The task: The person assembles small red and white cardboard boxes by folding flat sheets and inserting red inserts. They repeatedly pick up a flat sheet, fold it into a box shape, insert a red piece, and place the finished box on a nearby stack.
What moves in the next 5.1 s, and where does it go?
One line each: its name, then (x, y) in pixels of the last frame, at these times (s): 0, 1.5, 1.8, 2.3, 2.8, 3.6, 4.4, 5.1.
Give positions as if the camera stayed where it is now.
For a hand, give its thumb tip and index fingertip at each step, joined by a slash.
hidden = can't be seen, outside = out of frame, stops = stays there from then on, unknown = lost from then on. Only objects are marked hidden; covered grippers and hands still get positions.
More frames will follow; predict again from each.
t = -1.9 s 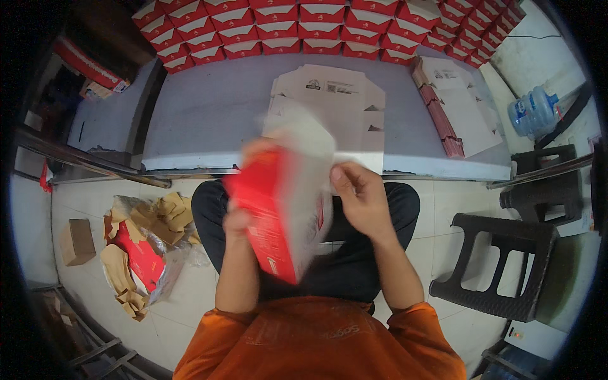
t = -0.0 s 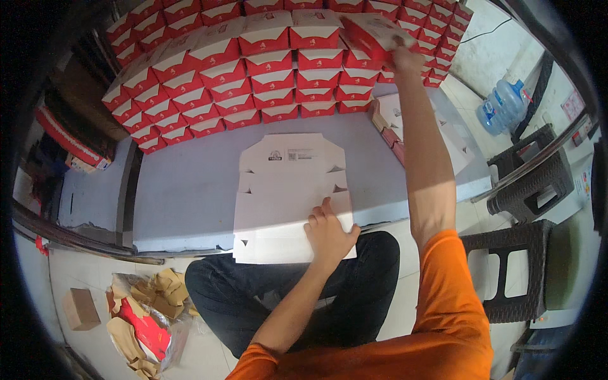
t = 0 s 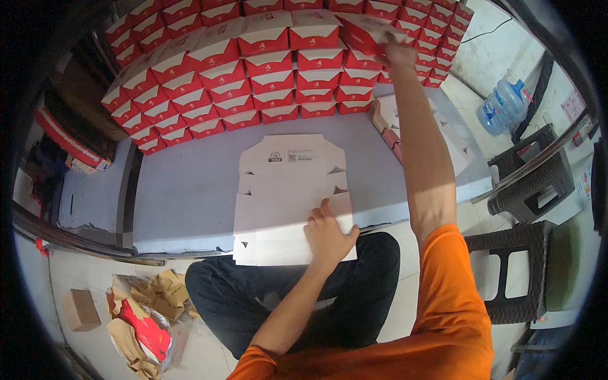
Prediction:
red and white cardboard box: (372, 35) (358, 30) (358, 30) (358, 30) (358, 30) hidden hidden hidden
red and white cardboard box: (293, 199) (296, 217) (237, 221) (156, 333) (168, 299) (268, 249) (265, 282) (284, 290)
left hand: (358, 227)/(328, 204) (336, 227)/(342, 226) (230, 226)/(239, 218) (151, 361)/(142, 331) (224, 286)/(212, 278) (331, 285)/(325, 248) (266, 296)/(264, 284) (295, 278)/(298, 276)
right hand: (390, 38)/(393, 44) (339, 243)/(337, 226) (352, 202)/(359, 187) (221, 66)/(226, 53) (271, 300)/(250, 287) (320, 268)/(337, 257) (308, 285)/(302, 236) (338, 336)/(317, 308)

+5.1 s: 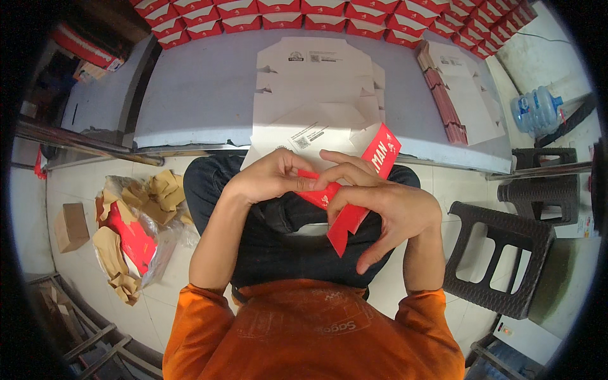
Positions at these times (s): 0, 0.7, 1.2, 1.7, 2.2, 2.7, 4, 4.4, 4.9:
red and white cardboard box: (333, 171) (327, 133) (319, 135) (321, 142) (308, 135) (312, 155) (342, 140) (318, 145) outside
left hand: (317, 184)/(318, 184) (322, 146)/(327, 130) (297, 115)/(301, 104) (334, 131)/(336, 126) (327, 138)/(322, 116) (188, 202)/(227, 131) (319, 132)/(304, 106) (284, 101)/(291, 99) (207, 165)/(209, 161)
right hand: (356, 261)/(343, 219) (332, 193)/(344, 163) (331, 186)/(341, 135) (364, 139)/(368, 119) (341, 169)/(324, 138) (372, 141)/(371, 127) (374, 133)/(378, 123) (346, 205)/(345, 150) outside

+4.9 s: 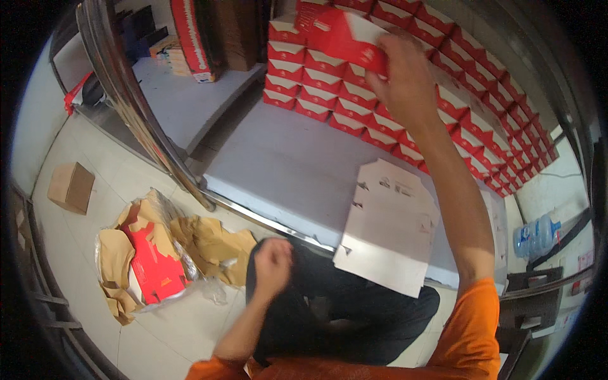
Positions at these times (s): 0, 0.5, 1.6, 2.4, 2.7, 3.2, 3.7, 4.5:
red and white cardboard box: (348, 41) (293, 14) hidden hidden hidden hidden hidden hidden
red and white cardboard box: (388, 226) (388, 226) (406, 224) (410, 227) (409, 222) (392, 286) (413, 271) (404, 283)
left hand: (290, 248)/(291, 244) (302, 267)/(304, 263) (412, 235)/(412, 230) (423, 268)/(421, 251) (418, 293)/(432, 266) (381, 291)/(376, 293) (358, 303)/(363, 294) (389, 313)/(394, 309)
right hand: (374, 75)/(381, 41) (321, 52)/(325, 33) (413, 281)/(427, 275) (418, 295)/(429, 281) (425, 287)/(432, 280) (408, 287)/(410, 274) (424, 296)/(446, 260) (408, 305)/(414, 288)

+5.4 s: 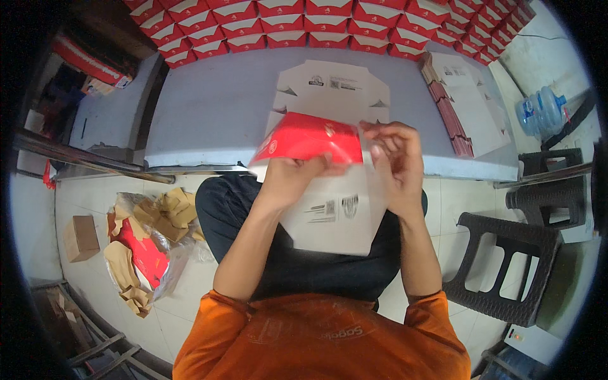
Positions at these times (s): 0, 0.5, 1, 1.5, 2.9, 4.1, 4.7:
red and white cardboard box: (321, 166) (301, 167) (307, 177) (310, 219) (340, 164) (143, 25) outside
left hand: (328, 155)/(332, 142) (324, 178)/(320, 151) (220, 231)/(228, 154) (303, 241)/(315, 149) (286, 184)/(285, 128) (189, 174)/(197, 174) (237, 194)/(236, 191)
right hand: (355, 167)/(359, 144) (325, 202)/(316, 156) (374, 165)/(375, 144) (330, 234)/(325, 169) (367, 179)/(375, 146) (223, 19)/outside outside

